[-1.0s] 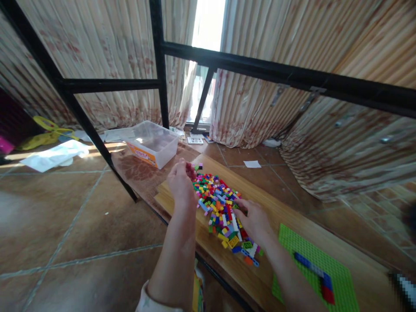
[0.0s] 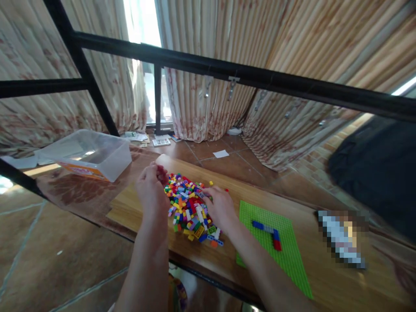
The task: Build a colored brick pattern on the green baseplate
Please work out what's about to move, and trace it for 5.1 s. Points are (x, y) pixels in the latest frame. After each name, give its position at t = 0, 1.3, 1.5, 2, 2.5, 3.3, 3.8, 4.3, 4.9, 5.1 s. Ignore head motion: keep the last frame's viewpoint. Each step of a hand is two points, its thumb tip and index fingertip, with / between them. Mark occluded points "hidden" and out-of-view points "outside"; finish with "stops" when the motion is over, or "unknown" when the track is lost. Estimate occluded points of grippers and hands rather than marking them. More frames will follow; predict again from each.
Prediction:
gray brick: (207, 195) (273, 248) (273, 248) (275, 249) (276, 250) (276, 251) (275, 248) (275, 252) (274, 256) (278, 252)
left hand: (157, 164)/(161, 170) (271, 253)/(277, 238) (268, 252)/(276, 234) (272, 252)/(277, 232) (272, 252)/(276, 230) (273, 252)/(277, 228) (272, 248)/(275, 227) (272, 245)/(269, 232) (273, 261)/(275, 262) (279, 253)/(280, 256)
right hand: (205, 197)/(201, 194) (299, 250)/(289, 248) (294, 249)/(286, 248) (290, 248)/(282, 248) (284, 247)/(279, 249) (279, 246)/(281, 253) (280, 246)/(281, 253) (280, 246)/(281, 254) (285, 243)/(281, 253) (285, 243)/(281, 253)

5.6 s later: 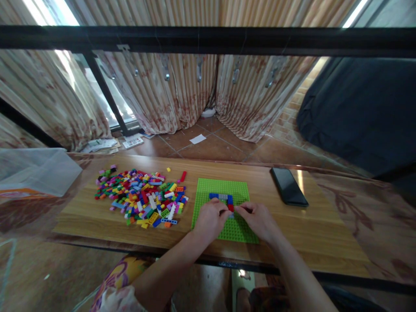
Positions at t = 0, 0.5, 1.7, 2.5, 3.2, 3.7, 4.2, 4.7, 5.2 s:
left hand: (230, 212)/(229, 216) (229, 211)/(229, 215) (218, 205)/(223, 210) (169, 180)/(174, 180) (141, 227)/(155, 216) (150, 224)/(159, 216) (147, 219)/(151, 213) (144, 224)/(159, 212) (151, 223)/(157, 212)
right hand: (235, 206)/(234, 214) (233, 213)/(235, 216) (239, 196)/(238, 205) (214, 192)/(221, 180) (222, 189)/(226, 179) (255, 183)/(248, 178) (257, 183)/(248, 178) (251, 187)/(243, 185) (250, 185)/(242, 185)

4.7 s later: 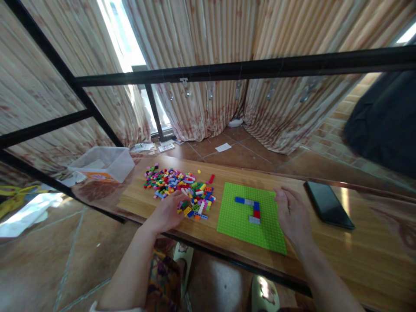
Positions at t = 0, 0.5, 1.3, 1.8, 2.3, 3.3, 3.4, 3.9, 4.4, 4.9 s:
yellow brick: (183, 205) (181, 204) (239, 200) (237, 202) stops
left hand: (180, 212)/(192, 204) (186, 211)/(190, 204) (242, 209)/(242, 199) (236, 205)/(240, 203) (235, 206)/(242, 205) (232, 208)/(239, 205) (232, 207)/(238, 204) (232, 207)/(239, 205) (229, 217)/(237, 206) (231, 213)/(236, 209)
right hand: (282, 193)/(273, 192) (281, 192)/(271, 192) (241, 206)/(237, 199) (239, 206)/(237, 206) (237, 209)/(237, 208) (241, 206)/(242, 200) (240, 208)/(240, 199) (238, 208)/(237, 204) stops

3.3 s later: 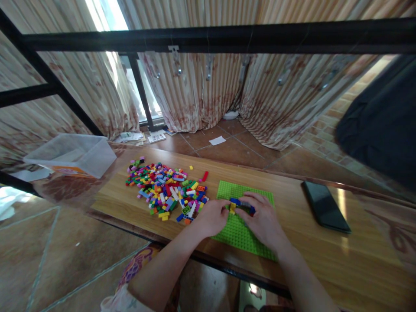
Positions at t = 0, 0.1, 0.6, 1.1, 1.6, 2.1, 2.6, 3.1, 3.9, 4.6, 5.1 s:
left hand: (227, 211)/(233, 207) (226, 210)/(233, 205) (227, 210)/(234, 207) (223, 220)/(232, 207) (225, 217)/(231, 210) (224, 204)/(231, 202) (233, 205)/(237, 199) (235, 207)/(237, 200) (192, 170)/(197, 168) (182, 170)/(187, 166) (165, 169)/(169, 165)
right hand: (237, 208)/(237, 201) (235, 211)/(236, 201) (233, 211)/(232, 205) (234, 210)/(231, 206) (235, 210)/(230, 206) (249, 198)/(245, 193) (254, 198)/(247, 197) (256, 197)/(250, 196) (211, 220)/(208, 216) (183, 220)/(182, 207) (192, 217)/(184, 211)

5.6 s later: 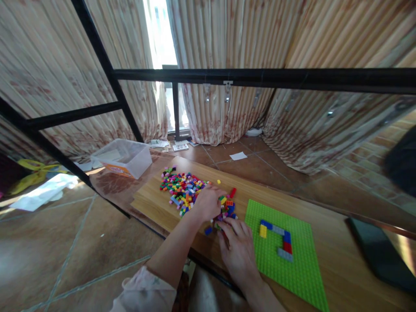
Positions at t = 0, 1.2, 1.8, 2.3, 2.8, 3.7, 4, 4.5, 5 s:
dark green brick: hidden hidden hidden (229, 200) (251, 221) (270, 241) (296, 230) (272, 237) (264, 238)
yellow brick: hidden hidden (225, 198) (226, 197) (247, 217) (264, 239) (257, 222) hidden hidden
left hand: (218, 202)/(229, 198) (224, 203)/(223, 197) (226, 194)/(229, 189) (230, 197)/(232, 191) (253, 209)/(252, 208) (280, 238)/(270, 235) (267, 218)/(264, 218) (263, 229)/(259, 235) (257, 234)/(258, 241)
right hand: (223, 232)/(216, 224) (232, 230)/(226, 227) (237, 228)/(230, 224) (240, 225)/(234, 219) (244, 223)/(247, 212) (265, 242)/(262, 232) (293, 236)/(290, 220) (278, 242)/(273, 238) (271, 239)/(269, 241)

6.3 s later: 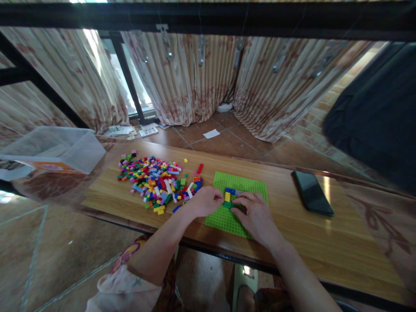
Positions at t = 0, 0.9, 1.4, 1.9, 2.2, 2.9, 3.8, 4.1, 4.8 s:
dark green brick: (228, 205) (227, 208) (229, 209) (236, 209) (236, 209) (234, 207) (234, 208) (234, 208) hidden
yellow brick: hidden (214, 196) hidden hidden hidden hidden (216, 187) (223, 194) (200, 176)
left hand: (222, 201)/(224, 207) (221, 201)/(222, 203) (225, 211)/(228, 207) (232, 212)/(235, 208) (232, 211)/(235, 211) (232, 211)/(232, 212) (220, 192)/(226, 179) (224, 202)/(226, 186) (197, 177)/(203, 175)
right hand: (233, 207)/(232, 205) (234, 213)/(232, 209) (245, 210)/(243, 203) (249, 208)/(246, 203) (243, 210)/(240, 209) (238, 210)/(235, 214) (256, 195)/(252, 196) (250, 198)/(246, 198) (230, 206)/(226, 205)

